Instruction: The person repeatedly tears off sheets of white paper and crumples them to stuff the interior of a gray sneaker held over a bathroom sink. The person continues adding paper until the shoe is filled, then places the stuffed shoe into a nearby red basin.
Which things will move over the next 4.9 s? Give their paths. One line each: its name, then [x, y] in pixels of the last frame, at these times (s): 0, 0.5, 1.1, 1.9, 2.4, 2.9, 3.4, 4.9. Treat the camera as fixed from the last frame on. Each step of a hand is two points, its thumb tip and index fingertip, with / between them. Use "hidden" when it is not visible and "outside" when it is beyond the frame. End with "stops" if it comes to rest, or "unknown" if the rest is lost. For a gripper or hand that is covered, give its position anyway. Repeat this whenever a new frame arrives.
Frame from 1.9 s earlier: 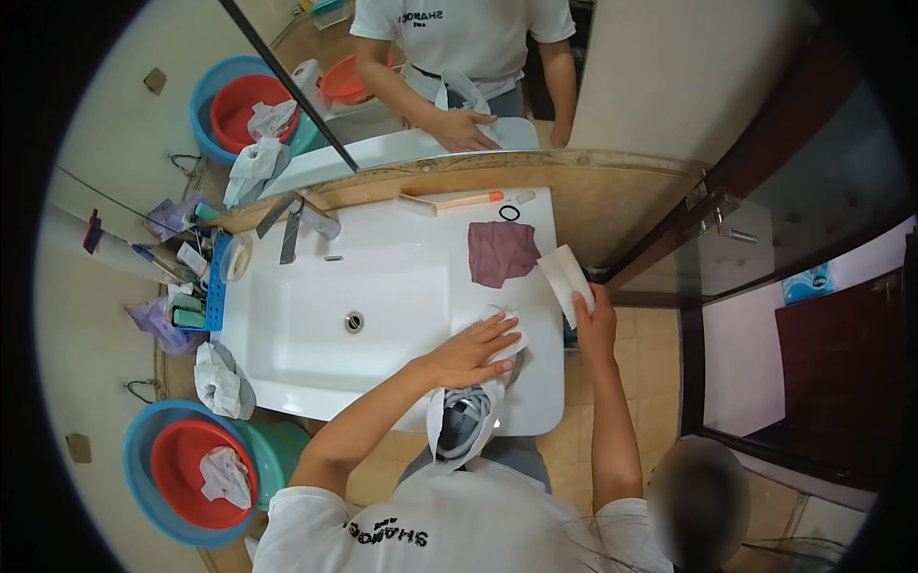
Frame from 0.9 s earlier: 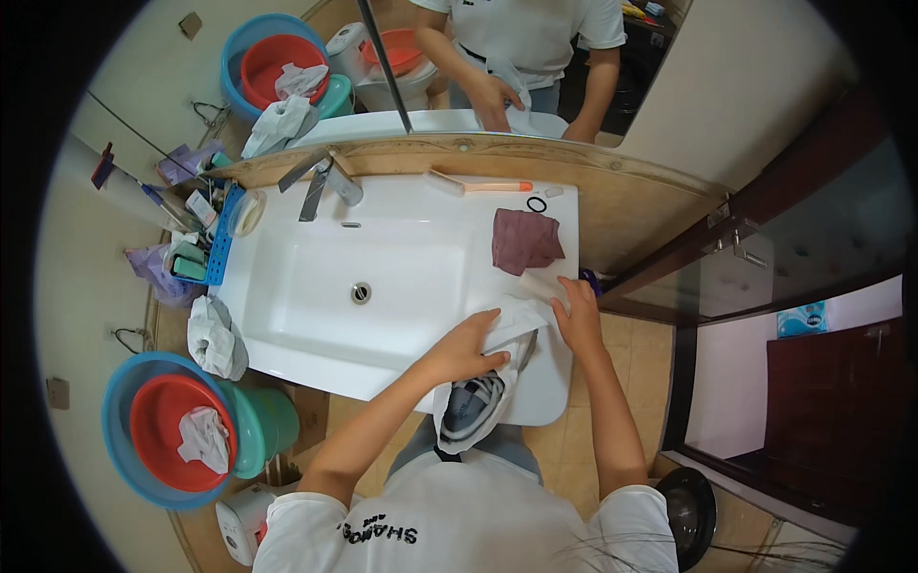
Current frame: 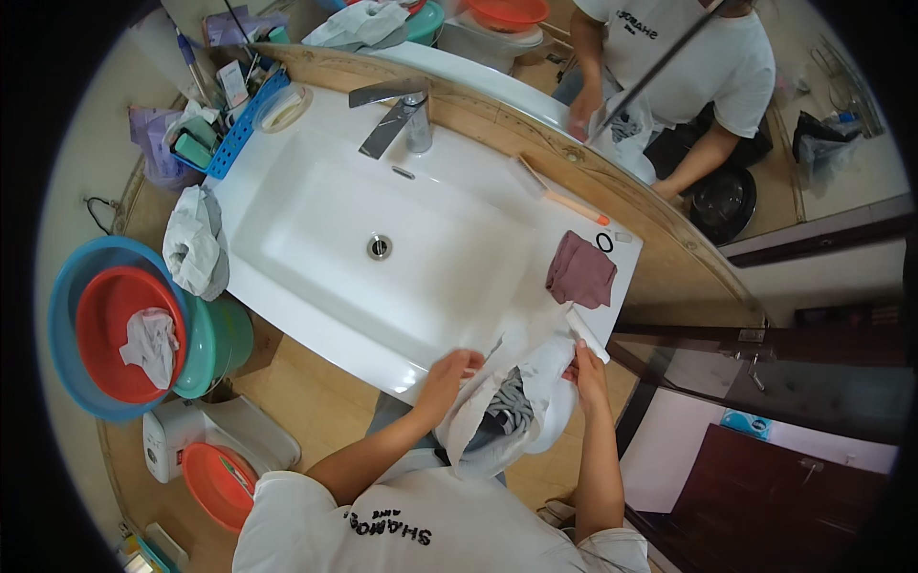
gray sneaker: [514, 404] [520, 410] [497, 427] [494, 432] [508, 417] [517, 402] [530, 407] [530, 414]
long sheet of white paper: [535, 377] [522, 371] [521, 382] [524, 388] [513, 375] [531, 351] [553, 391] [552, 386]
left hand: [464, 351]/[482, 352] [490, 384]/[504, 367] [506, 379]/[510, 365] [501, 375]/[506, 366] [504, 371]/[505, 365] [509, 359]/[484, 348] [530, 353]/[527, 351] [545, 385]/[547, 381]
right hand: [581, 339]/[564, 349] [582, 339]/[567, 349] [583, 346]/[563, 348] [549, 336]/[545, 317] [607, 356]/[612, 351] [612, 339]/[616, 333] stops

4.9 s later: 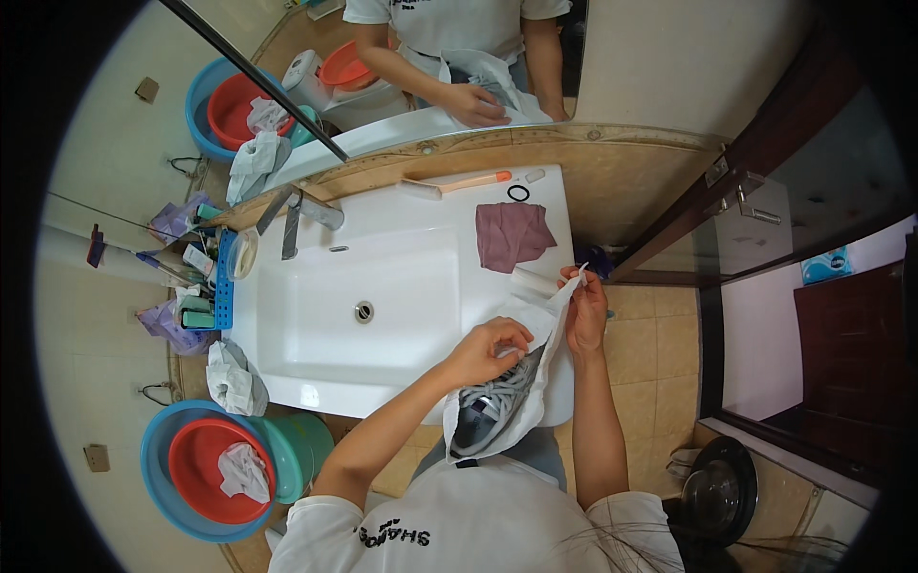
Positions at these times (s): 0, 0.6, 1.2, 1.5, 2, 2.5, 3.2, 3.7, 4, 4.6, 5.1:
gray sneaker: [495, 391] [491, 390] [483, 388] [483, 389] [470, 396] [470, 396] [508, 399] [497, 398] [502, 399] [494, 399] [489, 402]
long sheet of white paper: [536, 352] [541, 357] [520, 342] [519, 351] [523, 351] [518, 339] [528, 370] [521, 371] [522, 366] [509, 374] [503, 373]
left hand: [524, 355]/[526, 351] [527, 366]/[538, 354] [509, 337]/[516, 314] [510, 329]/[504, 309] [435, 427]/[432, 419] [466, 341]/[473, 335] [536, 324]/[520, 330] [511, 326]/[513, 347] [498, 325]/[507, 345] [492, 330]/[503, 333] [493, 320]/[502, 337]
right hand: [576, 281]/[573, 272] [580, 278]/[577, 272] [518, 272]/[520, 266] [518, 277]/[520, 271] [519, 280]/[521, 274] [520, 276]/[524, 270] [530, 285]/[532, 282] [544, 278]/[549, 276] [564, 310]/[563, 323] [509, 319]/[513, 333] [549, 316]/[528, 329]

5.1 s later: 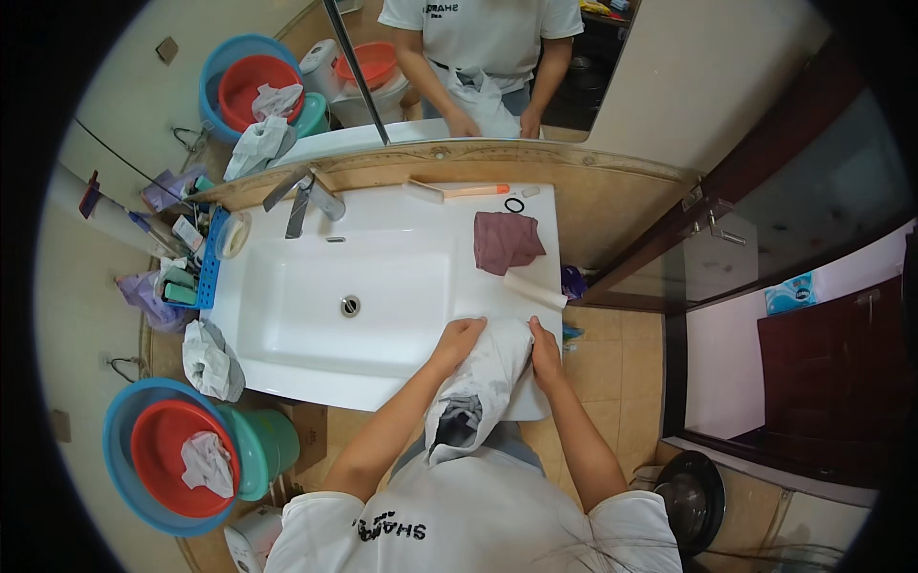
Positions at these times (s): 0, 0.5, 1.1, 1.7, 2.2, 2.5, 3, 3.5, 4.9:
gray sneaker: [476, 394] [462, 376] [462, 373] [458, 372] [452, 373] [450, 376] [452, 379] [471, 376] [475, 380]
long sheet of white paper: [488, 371] [475, 359] [466, 369] [465, 368] [463, 369] [462, 372] [465, 373] [486, 357] [488, 355]
left hand: [482, 319]/[488, 337] [463, 318]/[451, 328] [484, 319]/[490, 301] [498, 330]/[502, 306] [504, 328]/[508, 317] [507, 332]/[506, 318] [516, 334]/[504, 316] [396, 401]/[396, 408] [449, 407]/[438, 366]
right hand: [535, 318]/[514, 330] [519, 313]/[517, 322] [505, 321]/[502, 323] [501, 319]/[502, 326] [503, 330]/[511, 327] [503, 334]/[507, 320] [508, 342]/[516, 323] [526, 396]/[524, 390] [494, 426]/[486, 398]

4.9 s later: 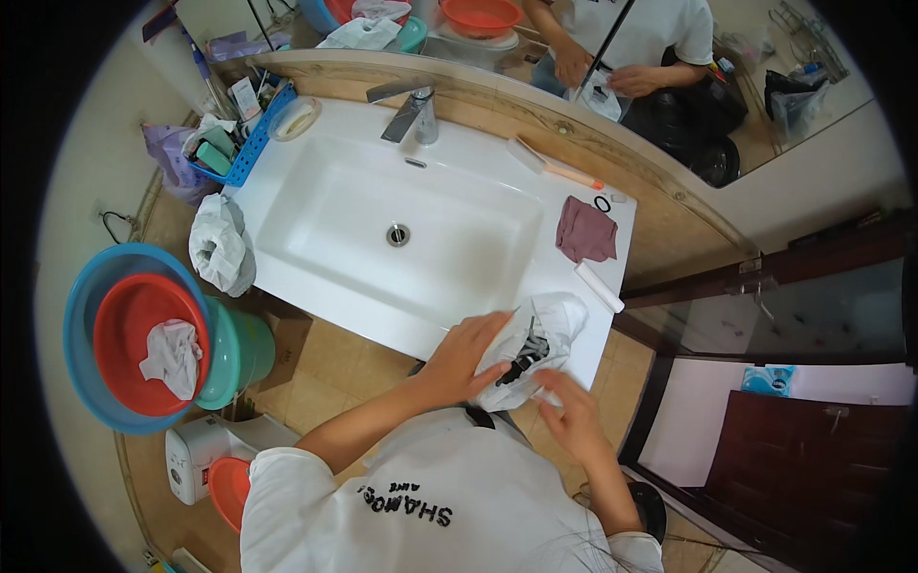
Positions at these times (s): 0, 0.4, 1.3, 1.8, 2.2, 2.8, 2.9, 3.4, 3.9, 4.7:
small roll of white paper: [600, 286] [600, 286] [600, 286] [587, 283] [612, 323] [528, 382] [526, 390] [538, 432] [530, 438] [493, 419]
gray sneaker: [529, 351] [532, 351] [527, 351] [527, 346] [531, 336] [546, 332] [546, 332] [546, 332] [546, 332] hidden
left hand: [509, 370]/[512, 327] [502, 366]/[524, 327] [496, 369]/[512, 322] [501, 415]/[494, 395] [501, 414]/[493, 390] [515, 372]/[512, 373] [507, 374]/[497, 378] [464, 340]/[452, 356] [454, 326]/[442, 340] [563, 308]/[553, 299]
right hand: [538, 401]/[542, 371] [527, 378]/[552, 334] [537, 371]/[569, 329] [593, 304]/[602, 288] [611, 332]/[600, 325] [516, 397]/[524, 379] [504, 399]/[518, 380] [539, 415]/[534, 395] [530, 421]/[536, 410] [508, 417]/[522, 400]

